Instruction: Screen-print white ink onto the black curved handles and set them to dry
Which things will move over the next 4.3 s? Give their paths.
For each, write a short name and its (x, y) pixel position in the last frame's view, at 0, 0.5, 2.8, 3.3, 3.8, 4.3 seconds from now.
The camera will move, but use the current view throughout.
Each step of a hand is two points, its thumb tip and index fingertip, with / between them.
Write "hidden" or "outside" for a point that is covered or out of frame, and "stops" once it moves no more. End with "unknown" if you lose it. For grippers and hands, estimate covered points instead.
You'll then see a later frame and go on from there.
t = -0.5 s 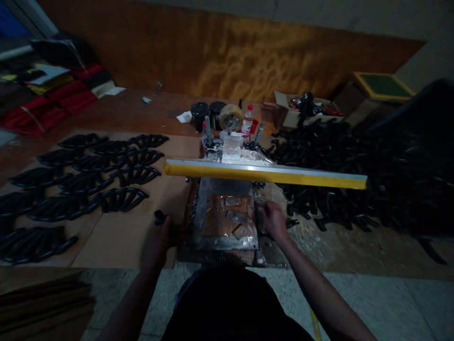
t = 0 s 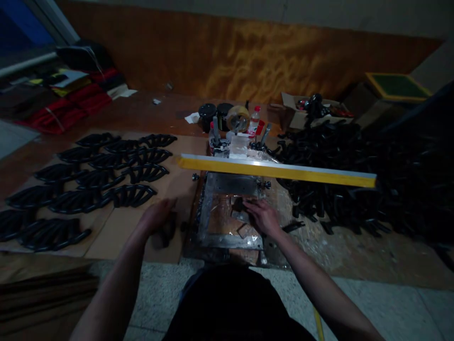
aluminium screen-printing frame with green mesh: (264, 167) (248, 209) (256, 169) (256, 169) (246, 209) (241, 209)
small ink-covered squeegee: (239, 146) (239, 146) (239, 146) (239, 146) (239, 146) (234, 204)
black curved handle: hidden hidden (287, 232) (233, 206) hidden hidden
left hand: (179, 197)/(177, 203) (198, 199)/(208, 199) unknown
right hand: (251, 210)/(244, 203) (270, 201)/(265, 208) (289, 223)/(290, 226) (245, 213)/(235, 205) (272, 192)/(268, 193) (239, 208)/(235, 207)

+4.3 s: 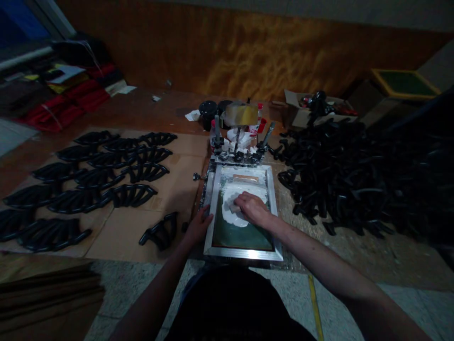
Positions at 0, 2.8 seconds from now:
small ink-covered squeegee: (236, 205) (243, 143)
left hand: (213, 214)/(209, 207) (201, 199)/(208, 195)

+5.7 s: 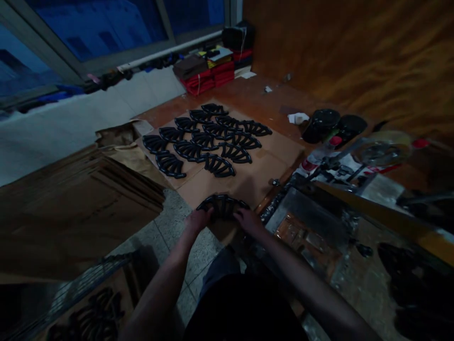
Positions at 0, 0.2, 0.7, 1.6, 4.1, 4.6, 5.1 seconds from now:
bunch of black curved handles: (223, 205) (222, 205) (207, 186) (195, 174) hidden hidden (202, 182)
black curved handle: hidden hidden hidden hidden hidden outside (339, 278)
left hand: (212, 208)/(207, 213) (229, 218)/(224, 206) (204, 192)/(212, 188) (185, 179)/(201, 176) unknown
right hand: (235, 214)/(235, 213) (238, 215)/(237, 212) (248, 214)/(244, 211) (217, 212)/(212, 204) (415, 328)/(419, 326) (439, 329)/(450, 322) (340, 288)/(334, 278)

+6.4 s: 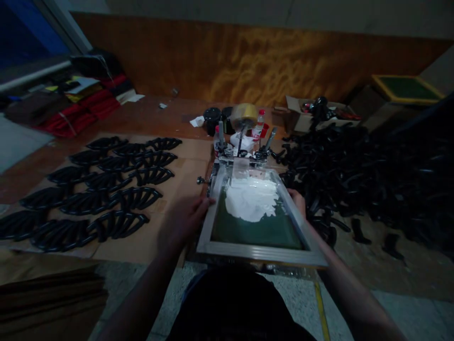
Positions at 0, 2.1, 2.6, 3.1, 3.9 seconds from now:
aluminium screen-printing frame with green mesh: (254, 212) (267, 174) (267, 174) (251, 215) (246, 214)
small ink-covered squeegee: (241, 170) (241, 170) (241, 170) (241, 170) (239, 211)
black curved handle: hidden (257, 207) (243, 208) hidden hidden
right hand: (277, 190)/(272, 192) (257, 210)/(249, 207) (254, 212)/(245, 206) (282, 190)/(277, 190) (246, 216)/(241, 215)

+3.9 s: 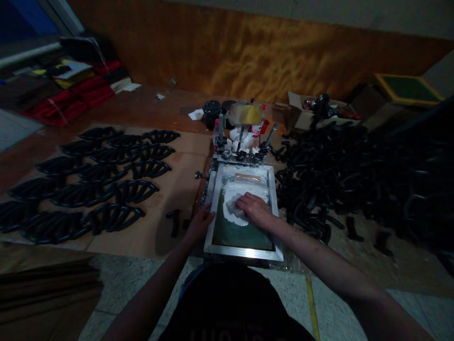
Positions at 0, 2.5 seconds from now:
small ink-covered squeegee: (238, 207) (243, 175)
left hand: (215, 213)/(213, 205) (211, 204)/(211, 197)
right hand: (244, 212)/(239, 211) (282, 189)/(277, 182)

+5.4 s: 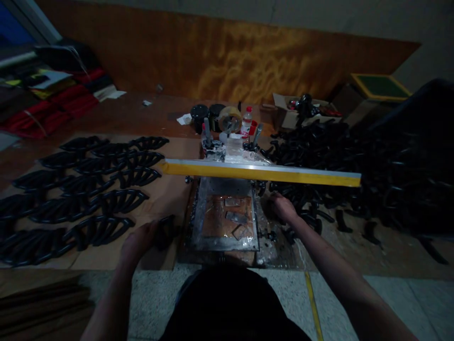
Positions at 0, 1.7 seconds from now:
aluminium screen-printing frame with green mesh: (252, 170) (244, 207)
black curved handle: (159, 230) (141, 238)
left hand: (155, 229)/(156, 229) (193, 199)/(201, 198)

